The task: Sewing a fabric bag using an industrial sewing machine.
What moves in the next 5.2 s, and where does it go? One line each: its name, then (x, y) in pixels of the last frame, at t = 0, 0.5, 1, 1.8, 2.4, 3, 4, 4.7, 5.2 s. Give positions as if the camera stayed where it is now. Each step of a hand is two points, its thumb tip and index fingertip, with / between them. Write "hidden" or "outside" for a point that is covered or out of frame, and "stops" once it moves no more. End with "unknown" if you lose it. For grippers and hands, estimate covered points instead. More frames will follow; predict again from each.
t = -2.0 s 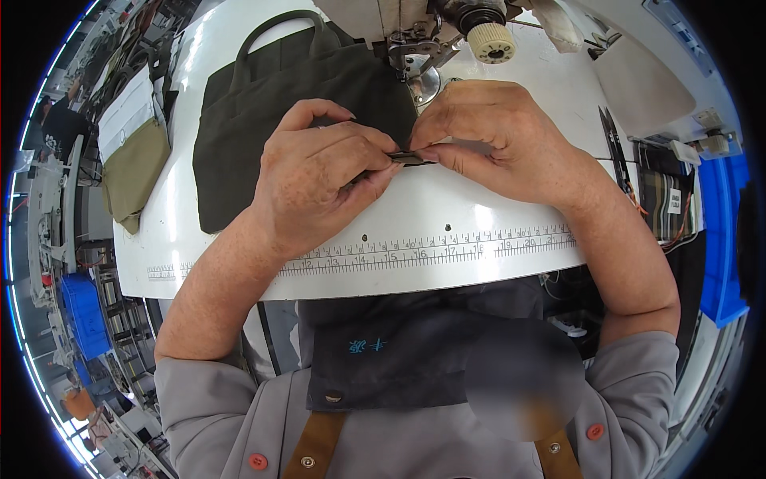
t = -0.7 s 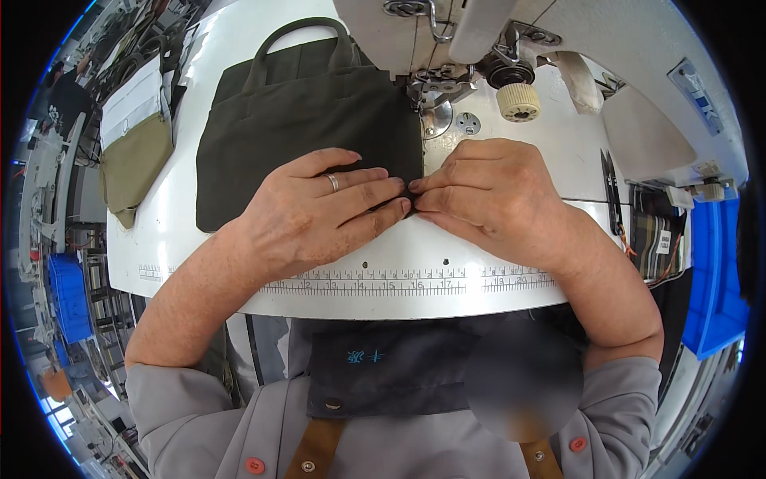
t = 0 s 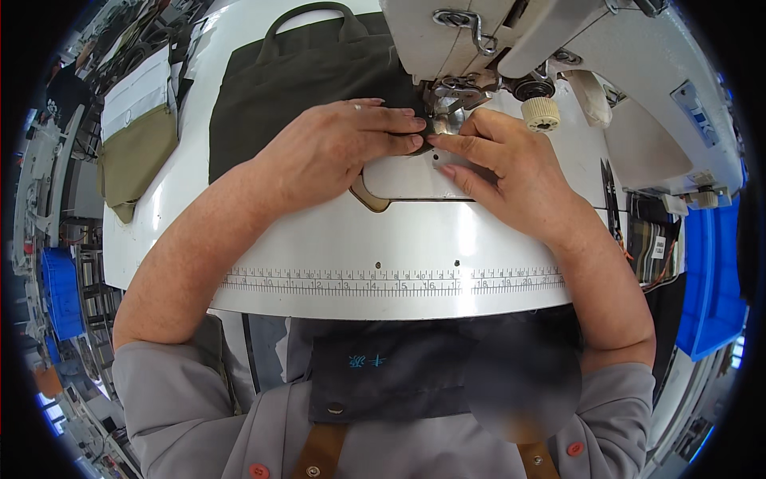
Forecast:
dark green fabric bag with handles: (314, 96) (312, 80) (303, 83) (318, 206) (329, 220) (334, 232) (332, 238) (333, 222) (334, 159)
left hand: (370, 146)/(420, 141) (370, 112)/(416, 113) (367, 119)/(414, 114) (394, 164)/(420, 125) (419, 151)/(425, 113) (413, 331)/(436, 243) (384, 316)/(393, 306) (332, 318)/(400, 307) (371, 279)/(415, 255)
right hand: (450, 173)/(441, 148) (446, 167)/(442, 129) (446, 169)/(443, 129) (442, 161)/(443, 127) (447, 155)/(449, 128) (466, 269)/(473, 256) (421, 329)/(427, 317) (437, 318)/(435, 316) (443, 263)/(453, 246)

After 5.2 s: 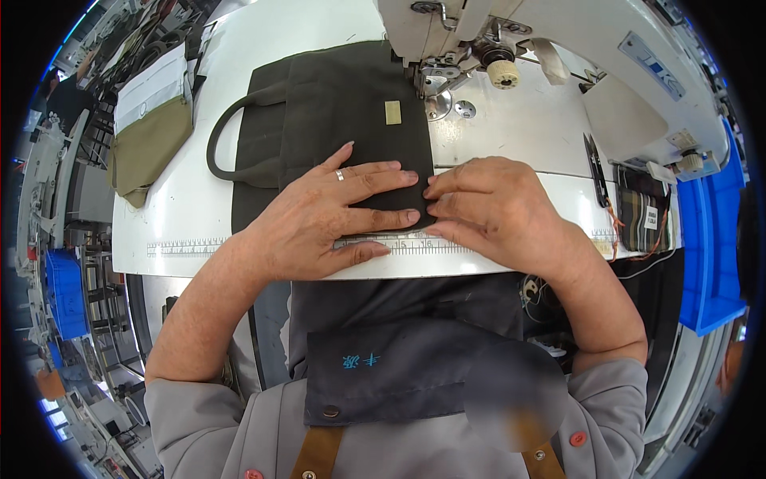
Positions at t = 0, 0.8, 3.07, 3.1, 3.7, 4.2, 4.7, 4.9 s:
dark green fabric bag with handles: (337, 138) (333, 62) (324, 177) (324, 176) (322, 139) (324, 115) (322, 94) (324, 78)
left hand: (373, 248)/(413, 223) (378, 131)/(407, 112) (406, 204)/(417, 148) (403, 216)/(418, 160) (386, 209)/(415, 162) (382, 176)/(410, 120) (378, 139)/(403, 97) (375, 115)/(396, 79)
right hand: (439, 229)/(448, 211) (437, 142)/(431, 115) (449, 136)/(441, 117) (448, 140)/(439, 122) (441, 150)/(428, 120) (440, 147)/(430, 113) stops

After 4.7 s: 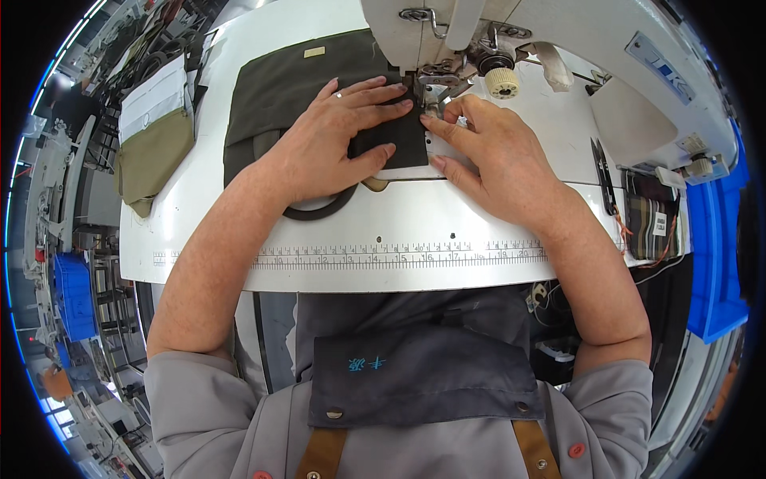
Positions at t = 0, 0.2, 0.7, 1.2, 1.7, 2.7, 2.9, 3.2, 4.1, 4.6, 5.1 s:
dark green fabric bag with handles: (323, 103) (324, 86) (309, 109) (296, 199) (138, 220) (134, 349) (138, 336) (193, 313) (218, 326) stops
dark green fabric bag with handles: (154, 132) (154, 132) (154, 132) (154, 132) (154, 132) (154, 132) (154, 132) (154, 132) (154, 132) (164, 128) (138, 139)
left hand: (379, 148)/(404, 105) (376, 123)/(396, 86) (358, 156)/(385, 106) (325, 360)/(327, 269) (64, 324)/(82, 311) (108, 385)/(119, 381) (122, 359)/(139, 372) (133, 345)/(150, 352) (143, 156)/(136, 160) (212, 75)/(196, 84) (103, 98)/(111, 100)
right hand: (440, 158)/(433, 123) (440, 158)/(437, 122) (441, 154)/(438, 122) (446, 144)/(439, 116) (461, 143)/(444, 115) (487, 106)/(471, 89) (491, 107)/(475, 89) (496, 107)/(479, 89) (490, 137)/(471, 112) (475, 152)/(458, 122) (466, 155)/(451, 125)

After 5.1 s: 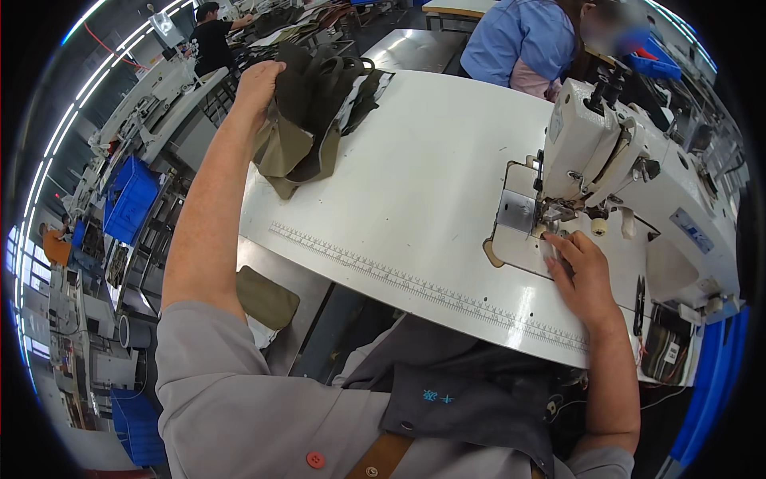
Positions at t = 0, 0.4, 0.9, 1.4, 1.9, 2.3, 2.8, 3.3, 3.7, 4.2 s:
dark green fabric bag with handles: (293, 120) (322, 130) (320, 142) (262, 116) (384, 250) (431, 236) (424, 233) (429, 233) (432, 265) (432, 266)
left hand: (285, 65)/(290, 71) (329, 63)/(330, 73) (327, 73)/(329, 84) (192, 125)/(206, 106) (333, 187)/(330, 201) (382, 170)/(373, 172) (379, 176)/(370, 152) (488, 231)/(496, 205) (504, 276)/(504, 250) (504, 270)/(497, 252)
right hand: (552, 263)/(550, 238) (524, 270)/(519, 248) (350, 187)/(348, 150) (346, 193)/(341, 156) (496, 262)/(482, 223) (516, 290)/(515, 251) (506, 273)/(505, 244) (526, 260)/(532, 257) (535, 258)/(527, 245) (539, 273)/(530, 262)

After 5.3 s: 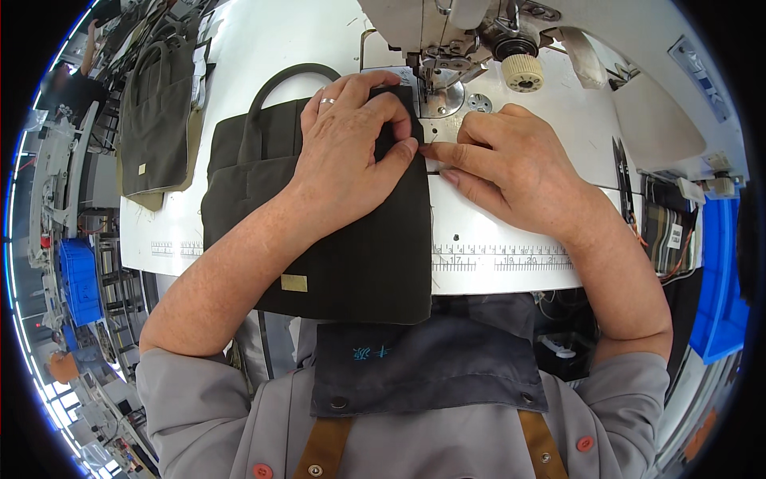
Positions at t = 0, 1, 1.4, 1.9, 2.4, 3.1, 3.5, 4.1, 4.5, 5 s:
dark green fabric bag with handles: (317, 201) (328, 159) (329, 154) (327, 150) (328, 147) (326, 157) (329, 144) (330, 138) (331, 135) (338, 131)
left hand: (403, 145)/(385, 147) (407, 119)/(418, 90) (408, 114)/(419, 86) (409, 108)/(417, 82) (408, 111)/(417, 82) (406, 127)/(420, 94) (408, 112)/(413, 83) (398, 124)/(395, 76) (386, 218)/(406, 158) (362, 132)/(392, 112)
right hand: (453, 175)/(443, 159) (450, 163)/(447, 107) (451, 158)/(447, 105) (517, 64)/(496, 80) (531, 40)/(503, 57) (526, 41)/(494, 61) (508, 62)/(484, 83) (462, 138)/(456, 120) (451, 165)/(439, 135) (437, 172)/(437, 127)

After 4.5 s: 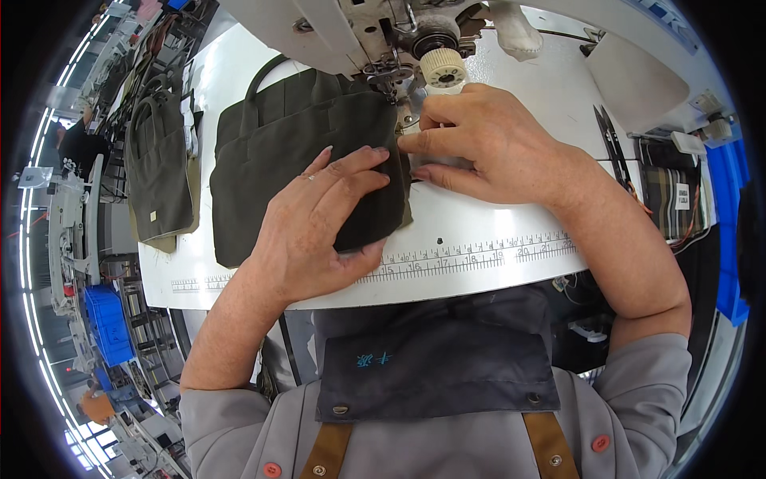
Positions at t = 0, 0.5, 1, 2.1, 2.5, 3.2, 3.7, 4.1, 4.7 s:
dark green fabric bag with handles: (309, 165) (312, 161) (312, 167) (300, 136) (294, 140) (295, 141) (293, 141) (295, 139) (291, 121)
left hand: (375, 234)/(380, 174) (326, 161)/(360, 133) (396, 236)/(396, 133) (382, 172)/(390, 123) (376, 169)/(382, 157) (392, 178)/(392, 169) (382, 185)/(397, 162) (378, 185)/(390, 170) (356, 174)/(399, 156)
right hand: (429, 171)/(411, 144) (416, 181)/(409, 137) (427, 177)/(425, 148) (437, 159)/(422, 130) (430, 181)/(412, 171) (436, 174)/(427, 167) (424, 172)/(421, 161) (430, 170)/(421, 162) (424, 169)/(424, 154)

